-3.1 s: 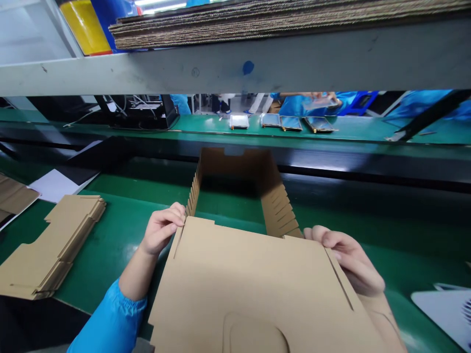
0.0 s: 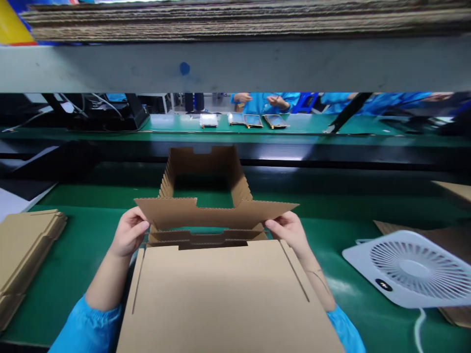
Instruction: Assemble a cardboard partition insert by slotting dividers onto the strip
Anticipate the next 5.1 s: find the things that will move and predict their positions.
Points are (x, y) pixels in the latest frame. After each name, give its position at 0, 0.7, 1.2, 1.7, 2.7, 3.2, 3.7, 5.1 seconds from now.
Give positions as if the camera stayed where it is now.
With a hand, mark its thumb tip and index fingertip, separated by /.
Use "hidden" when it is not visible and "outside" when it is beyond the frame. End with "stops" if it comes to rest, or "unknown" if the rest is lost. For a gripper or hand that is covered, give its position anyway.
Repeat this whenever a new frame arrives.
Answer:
notched cardboard divider: (216, 216) (215, 220) (214, 223) (209, 223) hidden hidden hidden hidden
notched cardboard divider: hidden hidden hidden (222, 295) (219, 268) (221, 263) (218, 205) (209, 214)
right hand: (264, 221)/(263, 215) (272, 220)/(270, 218) (275, 218)/(273, 208) (297, 223)/(278, 208) (277, 224)/(271, 221) (266, 220)/(268, 219) (261, 218)/(263, 220) (258, 213)/(261, 218)

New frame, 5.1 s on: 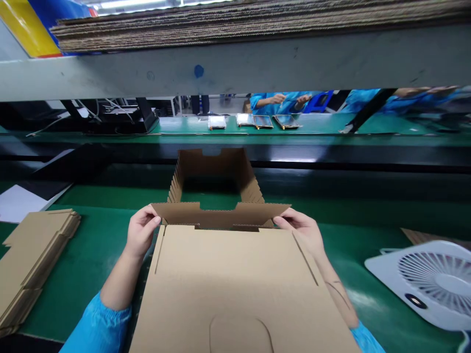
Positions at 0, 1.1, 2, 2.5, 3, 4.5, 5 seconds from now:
notched cardboard divider: (237, 281) (237, 281) (223, 245) (222, 205) (221, 207) (215, 211) (215, 217)
left hand: (160, 216)/(158, 220) (147, 233)/(163, 217) (159, 219)/(160, 217) (160, 210)/(160, 212) (162, 208)/(161, 211) unknown
right hand: (270, 217)/(274, 222) (320, 234)/(291, 224) (278, 220)/(272, 219) (273, 216)/(272, 219) (274, 211)/(271, 216) (327, 226)/(280, 201) (323, 224)/(280, 215)

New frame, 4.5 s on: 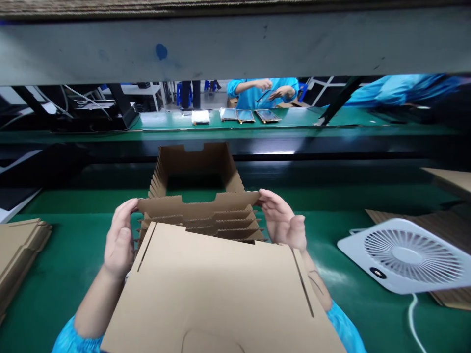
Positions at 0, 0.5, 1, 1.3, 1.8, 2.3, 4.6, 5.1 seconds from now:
slotted cardboard partition frame: (196, 189) (196, 189) (196, 189) (196, 189) (196, 189) (196, 189) (196, 189) (199, 205)
notched cardboard divider: (217, 290) (217, 290) (208, 285) (202, 281) (199, 246) (204, 228) hidden (198, 202)
right hand: (304, 215)/(261, 193) (300, 213)/(262, 208) (299, 264)/(274, 237) (277, 230)/(273, 232) (278, 222)/(271, 218) (276, 211)/(270, 222) unknown

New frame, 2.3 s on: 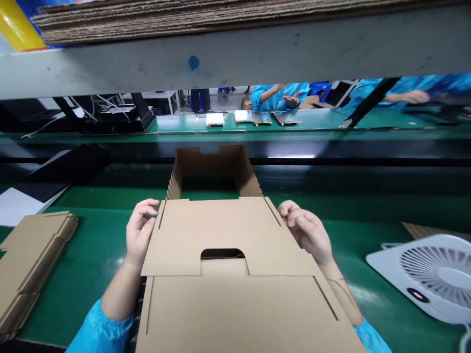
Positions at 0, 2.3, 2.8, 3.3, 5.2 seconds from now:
slotted cardboard partition frame: (211, 184) (211, 184) (220, 206) (219, 205) (213, 196)
stack of cardboard dividers: (237, 314) (237, 314) (237, 314) (237, 314) (239, 304)
notched cardboard divider: (222, 229) hidden (214, 204) (214, 208) (216, 205)

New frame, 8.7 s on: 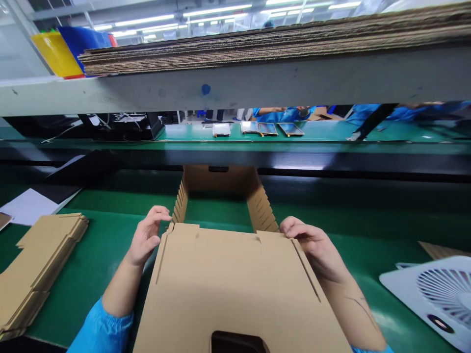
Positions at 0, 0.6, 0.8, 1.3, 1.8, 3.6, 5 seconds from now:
notched cardboard divider: (235, 287) (237, 285) (237, 287) (230, 280) (231, 290) (219, 230) (227, 218)
left hand: (157, 240)/(170, 220) (158, 240)/(171, 224) (161, 238)/(169, 227) (161, 230)/(162, 230) (158, 237)/(162, 236) unknown
right hand: (305, 245)/(287, 240) (306, 251)/(290, 240) (304, 250)/(290, 242) (301, 246)/(292, 240) (308, 254)/(291, 243) (285, 229)/(278, 233) (276, 229)/(278, 233)

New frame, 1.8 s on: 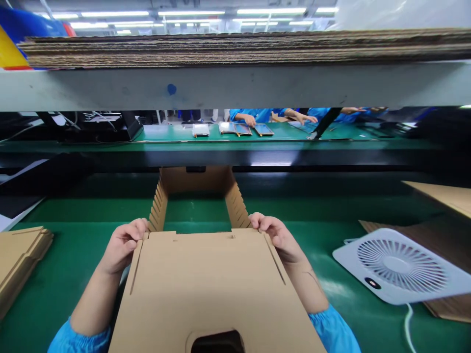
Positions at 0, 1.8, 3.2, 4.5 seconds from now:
notched cardboard divider: (209, 285) (198, 229) (205, 216) (196, 229)
right hand: (275, 241)/(262, 233) (256, 221)/(251, 225) (249, 222)/(251, 225) (244, 232)/(246, 232)

